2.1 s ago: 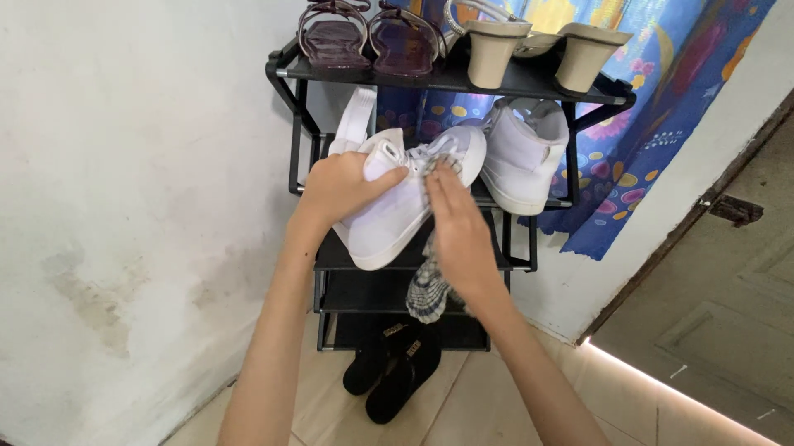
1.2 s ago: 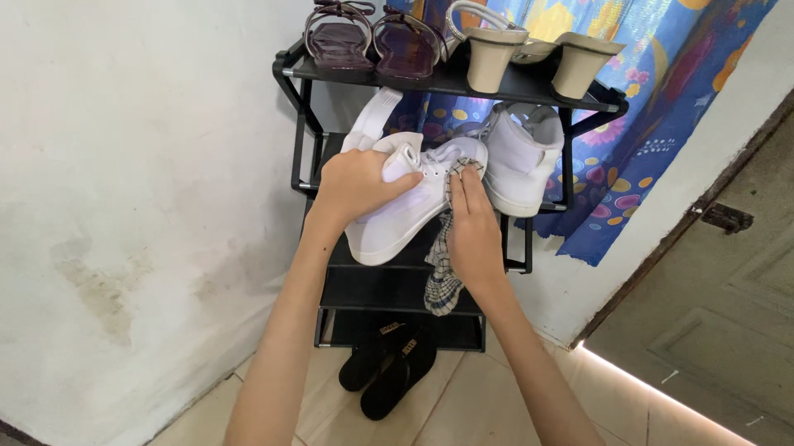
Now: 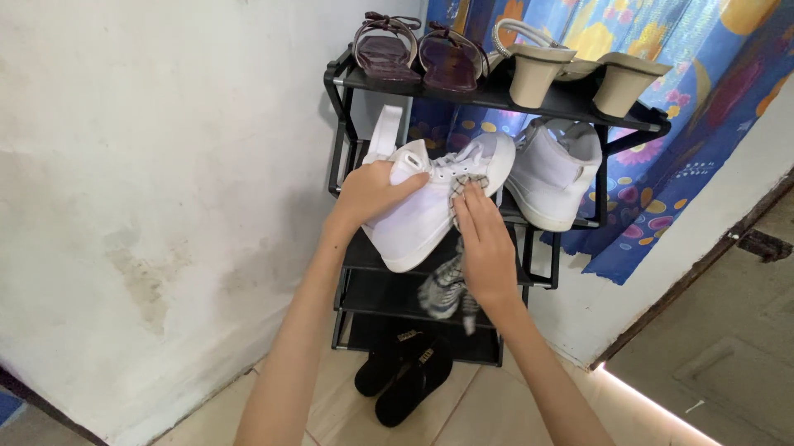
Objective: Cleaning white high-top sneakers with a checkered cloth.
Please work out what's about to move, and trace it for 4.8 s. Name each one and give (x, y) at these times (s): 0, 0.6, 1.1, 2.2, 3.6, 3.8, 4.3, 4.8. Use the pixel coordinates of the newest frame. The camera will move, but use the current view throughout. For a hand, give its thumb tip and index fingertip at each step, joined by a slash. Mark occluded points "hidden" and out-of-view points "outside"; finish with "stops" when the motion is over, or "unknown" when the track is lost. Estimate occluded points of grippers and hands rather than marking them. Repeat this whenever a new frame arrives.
checkered cloth: (452, 266) (470, 267) (421, 306) (484, 248) (463, 267) (481, 261) (469, 244) (446, 256)
left hand: (426, 178)/(410, 184) (439, 190)/(417, 182) (448, 181)/(420, 178) (421, 197)/(402, 190) (437, 205)/(418, 182) (437, 204)/(419, 180) (434, 200)/(412, 190) (433, 197)/(410, 185)
right hand: (464, 230)/(455, 200) (482, 233)/(474, 199) (458, 259)/(446, 208) (520, 217)/(535, 174) (473, 264)/(441, 221) (491, 250)/(467, 208) (481, 244)/(462, 207) (457, 258)/(435, 226)

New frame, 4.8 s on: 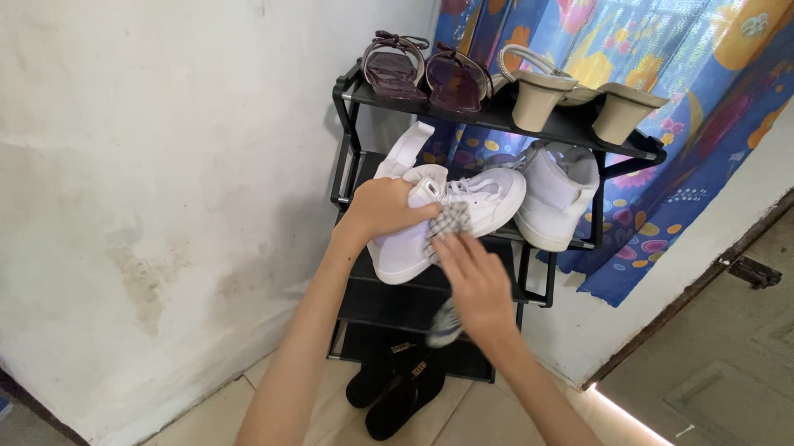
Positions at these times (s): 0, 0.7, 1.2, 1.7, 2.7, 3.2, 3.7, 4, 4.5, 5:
checkered cloth: (448, 266) (472, 257) (462, 276) (457, 283) (432, 284) (478, 260) (485, 247) (454, 275) (400, 307) (478, 246)
left hand: (437, 209)/(415, 196) (436, 212)/(407, 199) (435, 206)/(412, 204) (439, 209)/(415, 202) (433, 203)/(411, 196) (452, 224)/(425, 199) (454, 225)/(423, 203) (452, 203)/(427, 182) (427, 186)/(399, 201) (434, 193)/(408, 206)
right hand: (458, 269)/(439, 237) (485, 256)/(470, 218) (475, 255)/(462, 221) (475, 268)/(455, 226) (449, 277)/(424, 243) (485, 261)/(476, 220) (490, 249)/(480, 212) (471, 268)/(447, 238) (420, 282)/(399, 264) (489, 247)/(481, 213)

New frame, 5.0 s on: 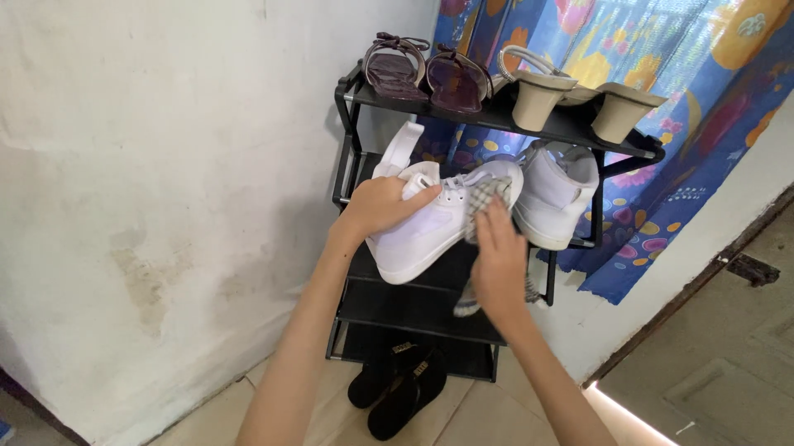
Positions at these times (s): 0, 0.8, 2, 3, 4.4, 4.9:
checkered cloth: (479, 245) (455, 280) (460, 267) (469, 276) (509, 252) (450, 288)
left hand: (436, 193)/(410, 206) (456, 211)/(434, 195) (444, 202)/(437, 189) (455, 203)/(466, 170) (450, 194)/(462, 169) (452, 194)/(464, 170)
right hand: (490, 247)/(482, 213) (469, 274)/(455, 234) (466, 259)/(450, 227) (477, 266)/(463, 225) (510, 249)/(501, 216) (464, 274)/(448, 233)

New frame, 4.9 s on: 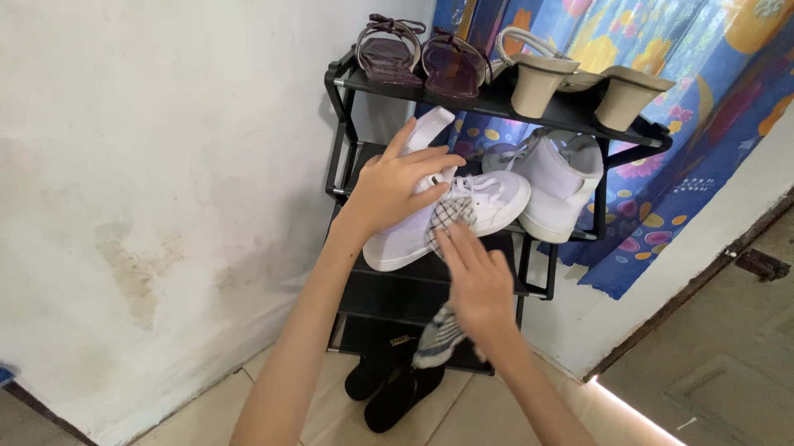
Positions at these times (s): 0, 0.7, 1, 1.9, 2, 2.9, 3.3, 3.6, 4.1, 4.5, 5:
checkered cloth: (445, 285) (452, 283) (488, 223) (463, 280) (486, 239) (449, 274) (440, 282) (462, 260) (463, 254) (465, 260) (443, 278)
left hand: (447, 186)/(460, 161) (443, 177)/(453, 156) (442, 173)/(453, 152) (443, 172)/(448, 154) (445, 174)/(449, 155) (427, 165)/(434, 150) (436, 170)/(442, 153) (448, 173)/(449, 159) (431, 168)/(436, 152) (422, 165)/(428, 150) (430, 172)/(433, 157)
right hand: (460, 271)/(443, 227) (466, 264)/(450, 227) (482, 253)/(485, 208) (481, 261)/(468, 222) (490, 252)/(482, 213) (475, 246)/(462, 211) (457, 256)/(442, 222) (474, 260)/(464, 213) (482, 242)/(472, 206) (482, 230)/(469, 198) (464, 244)/(450, 214)

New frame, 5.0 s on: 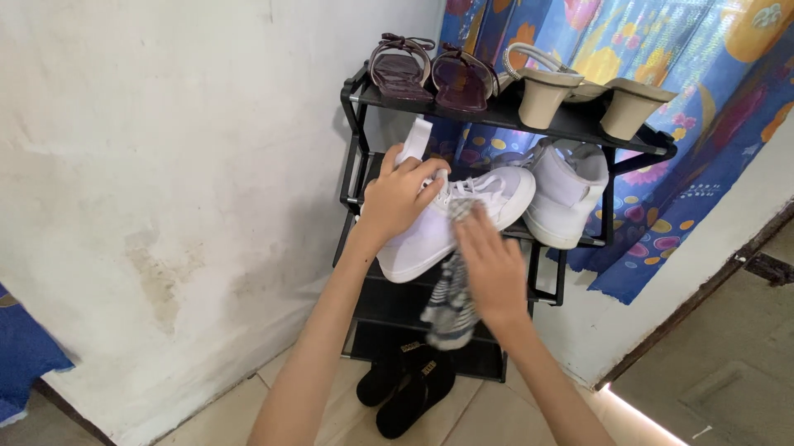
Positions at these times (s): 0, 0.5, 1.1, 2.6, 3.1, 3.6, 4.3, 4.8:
checkered cloth: (454, 282) (441, 301) (410, 307) (545, 223) (467, 257) (589, 229) (486, 237) (467, 263)
left hand: (442, 181)/(444, 167) (449, 189)/(450, 175) (417, 173)/(405, 172) (455, 189)/(442, 187) stops
right hand: (474, 250)/(460, 222) (462, 270)/(446, 233) (427, 276)/(405, 250) (594, 224)/(617, 178) (492, 226)/(508, 177) (565, 214)/(625, 170) (467, 267)/(470, 232) (466, 254)/(459, 224)

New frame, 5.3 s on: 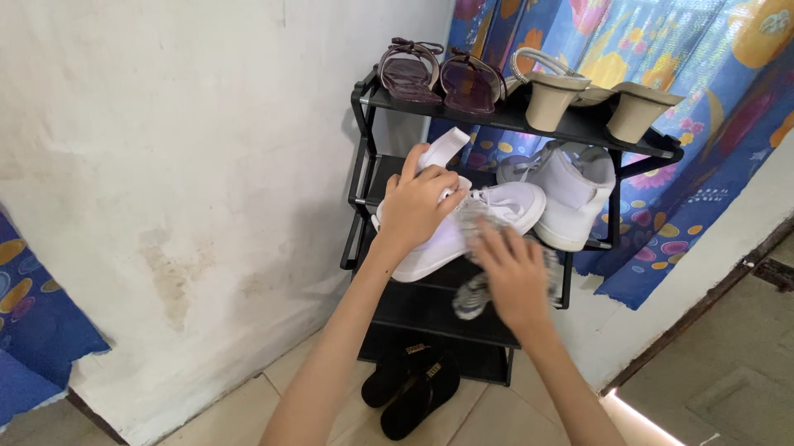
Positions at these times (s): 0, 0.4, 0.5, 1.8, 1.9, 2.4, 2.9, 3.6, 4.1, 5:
checkered cloth: (485, 260) (455, 285) (457, 286) (576, 269) (571, 267) (516, 263) (445, 286) (445, 291) (468, 293) (510, 267)
left hand: (464, 197)/(455, 191) (465, 196)/(454, 191) (463, 195)/(450, 192) (461, 189)/(446, 189) (460, 191)/(446, 191) (449, 191)/(435, 189) (467, 192)/(454, 189) (462, 192)/(448, 190) (457, 194)/(441, 194) (466, 209)/(449, 208)
right hand: (490, 264)/(469, 235) (470, 278)/(453, 244) (480, 271)/(460, 240) (628, 196)/(606, 161) (602, 202)/(586, 157) (527, 243)/(512, 194) (473, 273)/(456, 231) (476, 273)/(463, 243) (485, 272)/(466, 241) (506, 283)/(492, 237)

